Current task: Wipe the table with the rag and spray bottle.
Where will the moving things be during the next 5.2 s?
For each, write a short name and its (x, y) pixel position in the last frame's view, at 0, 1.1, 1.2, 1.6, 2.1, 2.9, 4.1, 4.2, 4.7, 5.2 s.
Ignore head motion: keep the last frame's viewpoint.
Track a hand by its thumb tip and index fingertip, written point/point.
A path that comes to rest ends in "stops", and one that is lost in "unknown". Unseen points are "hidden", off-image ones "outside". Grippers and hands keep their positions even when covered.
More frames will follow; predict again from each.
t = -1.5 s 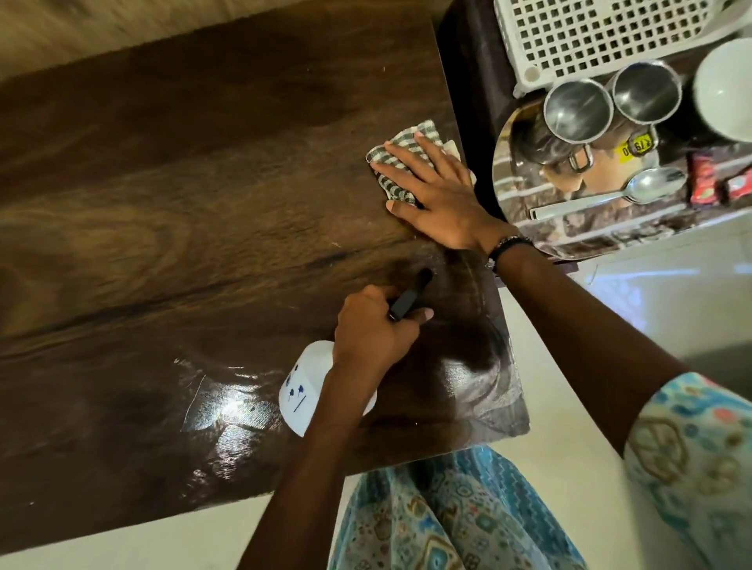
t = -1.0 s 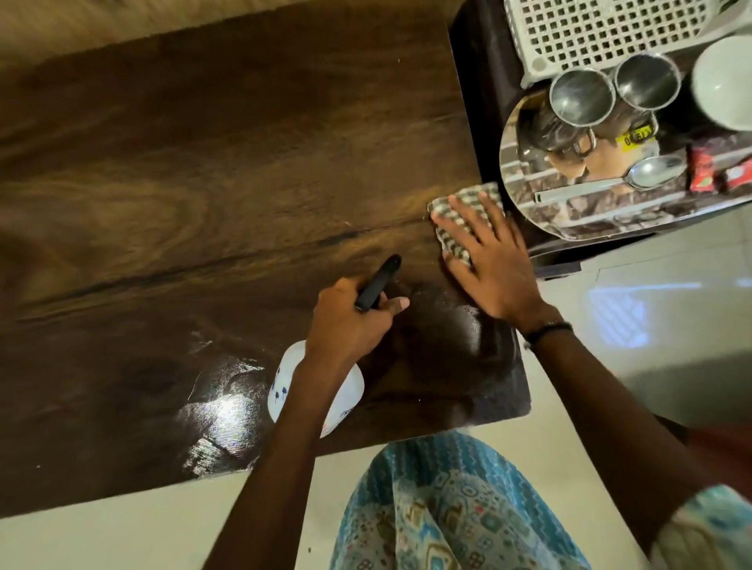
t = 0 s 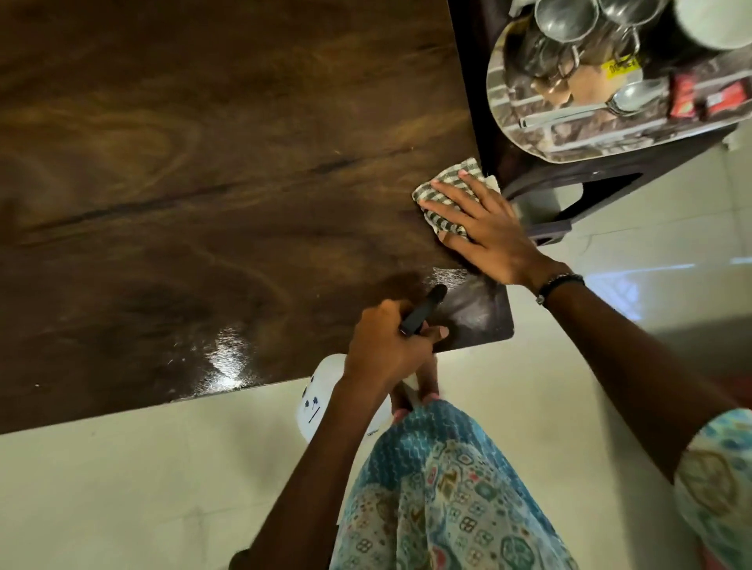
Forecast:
checkered rag: (454, 197) (475, 304) (476, 282) (389, 332) (392, 265) (447, 189) outside outside (174, 58) (269, 124)
white spray bottle with black nozzle: (349, 383) (354, 439) (349, 440) (316, 449) (278, 415) (256, 288) (159, 128) (128, 138) (49, 187) (70, 259)
left hand: (446, 326)/(427, 330) (412, 353)/(401, 359) (405, 351)/(392, 359) (367, 354)/(353, 354) (338, 321)/(330, 328) (322, 205)/(314, 213) (211, 36)/(204, 45) (185, 50)/(170, 52) (128, 117)/(115, 123) (147, 186)/(140, 194)
right hand: (443, 231)/(424, 197) (472, 343)/(453, 307) (463, 320)/(451, 284) (378, 378)/(356, 351) (364, 304)/(358, 262) (418, 219)/(420, 178) outside outside (171, 106)/(156, 72) (231, 147)/(247, 112)

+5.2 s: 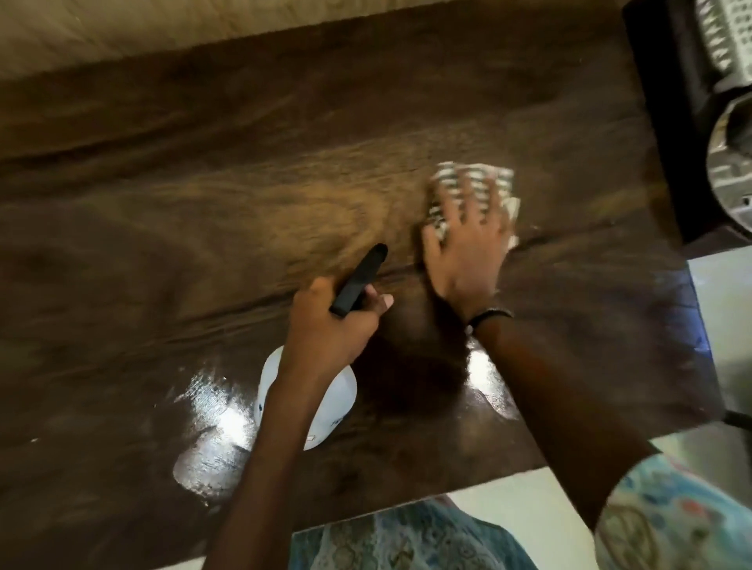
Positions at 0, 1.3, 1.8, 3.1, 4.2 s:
checkered rag: (474, 202) (552, 385) (377, 466) (117, 209) (216, 442)
white spray bottle with black nozzle: (313, 381) outside outside outside outside
left hand: (391, 289)/(380, 297) (420, 486)/(406, 487) (347, 501)/(343, 503) (57, 328)/(55, 334) (123, 497)/(93, 520)
right hand: (427, 226)/(438, 185) (526, 427)/(514, 378) (343, 522)/(330, 471) (116, 260)/(85, 222) (172, 494)/(164, 445)

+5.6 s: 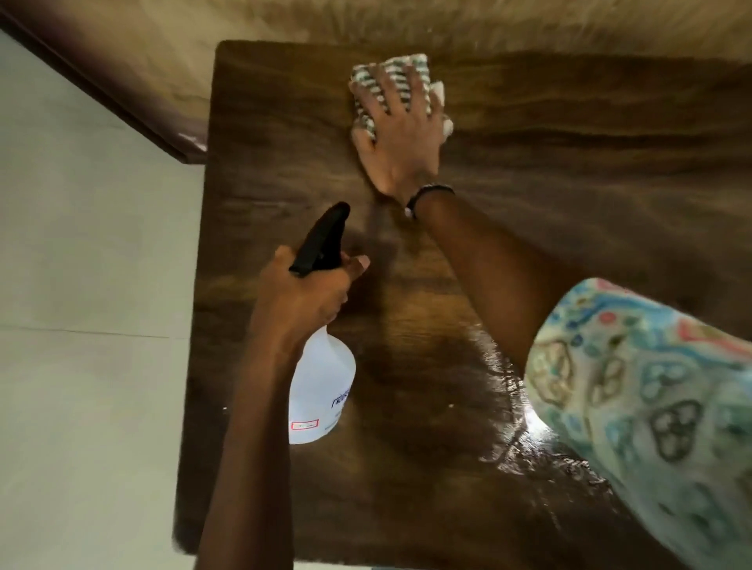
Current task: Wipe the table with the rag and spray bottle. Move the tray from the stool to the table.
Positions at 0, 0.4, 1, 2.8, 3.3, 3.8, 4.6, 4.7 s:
checkered rag: (397, 96) (251, 272) (339, 331) (342, 494) (319, 498) (298, 502) hidden hidden
white spray bottle with black nozzle: (313, 367) (217, 441) outside outside outside (172, 558) hidden hidden
left hand: (363, 250)/(336, 256) (283, 321)/(256, 340) (280, 449)/(271, 456) (155, 503)/(141, 491) unknown
right hand: (357, 125)/(359, 85) (265, 313)/(257, 295) (324, 332)/(325, 282) (319, 469)/(322, 413) unknown

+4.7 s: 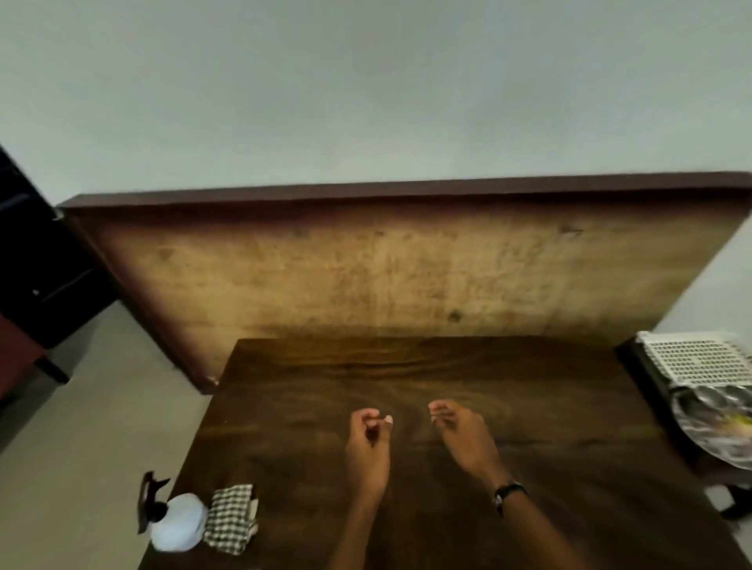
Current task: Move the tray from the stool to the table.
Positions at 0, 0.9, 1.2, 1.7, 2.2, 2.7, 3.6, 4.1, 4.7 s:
patterned tray with cups, bowl and spoon: (718, 421) (718, 421) (718, 421) (718, 421) (718, 421) (728, 443) (670, 457) (499, 471) (415, 441)
left hand: (388, 419)/(381, 416) (627, 391)/(621, 385) outside outside outside (721, 442)/(700, 434) (622, 471)/(603, 457) (449, 488)/(440, 474) (355, 452)/(359, 443)
right hand: (436, 421)/(427, 412) (679, 395)/(682, 381) outside outside outside outside outside (590, 471)/(586, 465) (480, 441)/(484, 437)

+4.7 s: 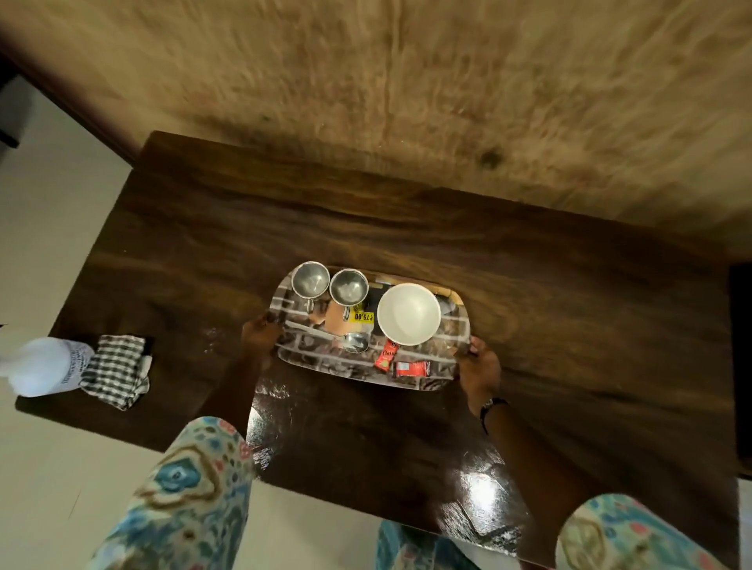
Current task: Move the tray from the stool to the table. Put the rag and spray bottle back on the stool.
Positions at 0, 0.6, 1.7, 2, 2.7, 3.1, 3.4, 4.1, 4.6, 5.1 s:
checkered rag: (116, 370) (116, 370) (116, 370) (112, 367) (119, 365) (194, 385) (397, 479) outside outside outside
white spray bottle with black nozzle: (41, 367) (41, 367) (41, 367) (41, 367) (49, 378) (125, 425) (285, 499) outside outside outside
patterned tray with cups, bowl and spoon: (369, 328) (365, 325) (383, 311) stops
left hand: (276, 332)/(282, 323) (282, 343)/(253, 331) (18, 435)/outside (1, 371)/outside (22, 363)/outside (84, 421)/(82, 376) (296, 530)/(272, 448) outside outside outside
right hand: (450, 355)/(458, 350) (462, 356)/(481, 340) (144, 404)/(155, 374) (101, 384)/(130, 339) (112, 383)/(124, 359) (187, 407)/(198, 381) (382, 503)/(414, 463) outside outside outside

